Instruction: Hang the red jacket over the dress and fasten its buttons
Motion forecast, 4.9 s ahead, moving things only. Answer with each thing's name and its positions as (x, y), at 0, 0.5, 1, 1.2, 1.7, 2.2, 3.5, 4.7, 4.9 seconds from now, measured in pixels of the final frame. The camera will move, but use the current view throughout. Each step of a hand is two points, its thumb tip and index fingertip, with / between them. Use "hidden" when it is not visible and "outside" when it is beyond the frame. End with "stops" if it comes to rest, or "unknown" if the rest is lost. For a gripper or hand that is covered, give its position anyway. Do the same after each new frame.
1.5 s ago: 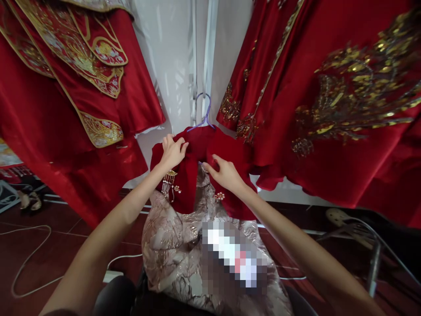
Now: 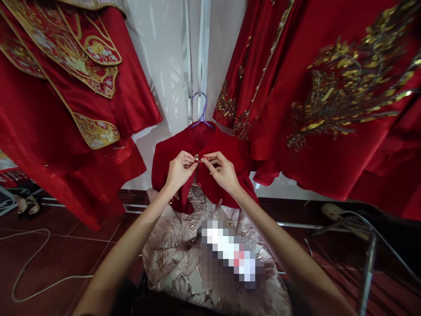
left hand: (197, 165)/(194, 161) (200, 167)/(200, 165) (203, 167)/(202, 165) (203, 167)/(202, 165) (202, 168)/(203, 165) (204, 176)/(205, 179) (195, 184)/(196, 184) (183, 176)/(181, 171) (182, 175)/(182, 171)
right hand: (207, 162)/(205, 159) (206, 162)/(203, 158) (207, 163)/(205, 157) (205, 164)/(204, 157) (206, 167)/(203, 154) (220, 184)/(222, 168) (196, 186)/(195, 177) (187, 174)/(184, 173) (187, 173)/(184, 172)

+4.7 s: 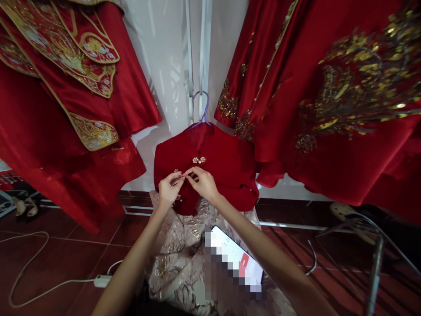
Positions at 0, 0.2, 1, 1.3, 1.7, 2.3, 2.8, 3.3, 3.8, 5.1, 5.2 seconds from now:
left hand: (184, 179)/(182, 174) (183, 178)/(182, 174) (182, 184)/(178, 180) (182, 212)/(183, 197) (184, 209)/(185, 205) (192, 211)/(193, 207) (192, 207)/(191, 205) (193, 209)/(193, 205) (188, 208)/(188, 202) (194, 208)/(193, 207) (194, 207)/(192, 207)
right hand: (189, 177)/(185, 176) (188, 177)/(185, 175) (195, 179)/(190, 177) (215, 194)/(212, 190) (213, 200)/(213, 193) (213, 201)/(212, 200) (199, 205)/(197, 202) (198, 204)/(195, 202) (203, 204)/(201, 194) (199, 205)/(199, 203) (199, 205)/(198, 204)

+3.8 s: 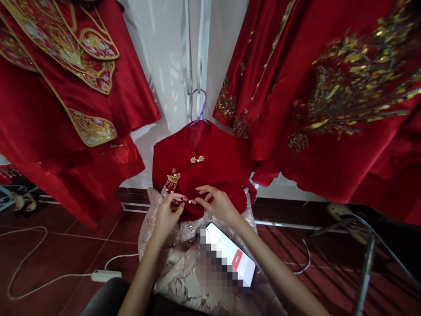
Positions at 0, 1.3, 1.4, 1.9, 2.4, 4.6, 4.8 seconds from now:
red velvet jacket: (201, 169) (200, 168) (201, 168) (201, 169) (201, 168) (163, 184) (163, 189)
pale pink brocade dress: (192, 256) (192, 256) (192, 256) (192, 256) (192, 256) (199, 215) (199, 218)
left hand: (183, 203)/(184, 198) (189, 203)/(188, 202) (189, 203)/(188, 202) (177, 179)/(177, 180) (179, 177)/(179, 176) (153, 143)/(151, 147) unknown
right hand: (198, 200)/(196, 190) (194, 200)/(194, 199) (194, 201)/(193, 199) (198, 199)/(197, 198) (196, 203)/(196, 201) (254, 134)/(250, 147) (254, 134)/(253, 135)

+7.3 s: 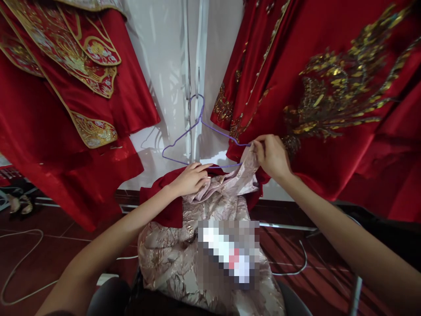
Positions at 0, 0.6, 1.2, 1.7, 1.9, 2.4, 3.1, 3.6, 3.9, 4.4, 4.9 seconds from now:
red velvet jacket: (164, 200) (164, 200) (164, 200) (164, 200) (161, 200) (149, 177) (180, 166) (177, 168) (184, 160) (191, 159) (195, 160)
pale pink brocade dress: (196, 230) (197, 224) (196, 222) (193, 221) (193, 221) (194, 222) (198, 228) (190, 244) stops
left hand: (209, 180)/(207, 183) (161, 155)/(161, 159) (156, 153)/(158, 154) (162, 173)/(160, 166) (160, 192)/(163, 187) (153, 141)/(147, 140) (183, 137)/(181, 143) (177, 145)/(172, 148) (180, 148)/(176, 149) (182, 148)/(178, 147) (185, 154)/(177, 148)
right hand: (256, 143)/(254, 141) (240, 133)/(242, 138) (239, 134)/(241, 140) (238, 137)/(239, 142) (237, 137)/(238, 142) (239, 136)/(241, 142) (223, 135)/(230, 148) unknown

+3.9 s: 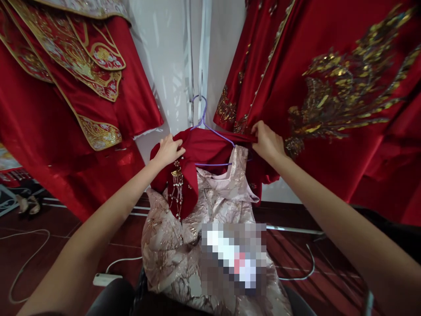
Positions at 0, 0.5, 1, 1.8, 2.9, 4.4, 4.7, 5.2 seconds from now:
red velvet jacket: (187, 162) (194, 161) (199, 163) (199, 169) stops
left hand: (183, 150)/(180, 151) (185, 151)/(182, 150) (188, 156)/(180, 150) (199, 172)/(202, 165) (200, 171)/(199, 172) (183, 184)/(185, 179) stops
right hand: (253, 142)/(252, 134) (262, 157)/(259, 156) (205, 176)/(210, 171) (203, 173)/(204, 166) (205, 169)/(202, 161) (233, 181)/(232, 167) (200, 187)/(197, 172) (189, 177)/(187, 170)

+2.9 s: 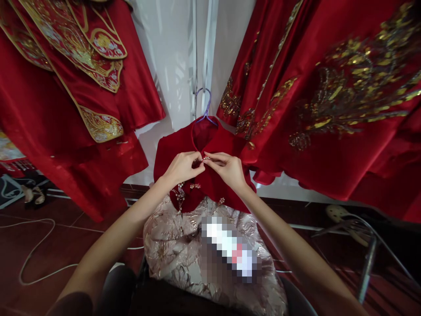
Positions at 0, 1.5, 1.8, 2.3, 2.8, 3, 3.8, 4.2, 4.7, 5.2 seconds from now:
left hand: (202, 165)/(202, 165) (185, 177)/(187, 172) (186, 177)/(187, 171) (187, 175)/(186, 170) (186, 173)/(187, 168) (186, 173)/(185, 170) (191, 183)/(191, 177) (193, 185)/(192, 179) (192, 186)/(191, 180) (192, 195)/(196, 192)
right hand: (208, 162)/(205, 154) (236, 174)/(236, 160) (202, 180)/(199, 164) (191, 171)/(189, 163) (191, 170)/(190, 164) (191, 170)/(192, 167) (244, 190)/(244, 182) (259, 168)/(253, 169) (225, 216)/(225, 215) (210, 199)/(209, 189)

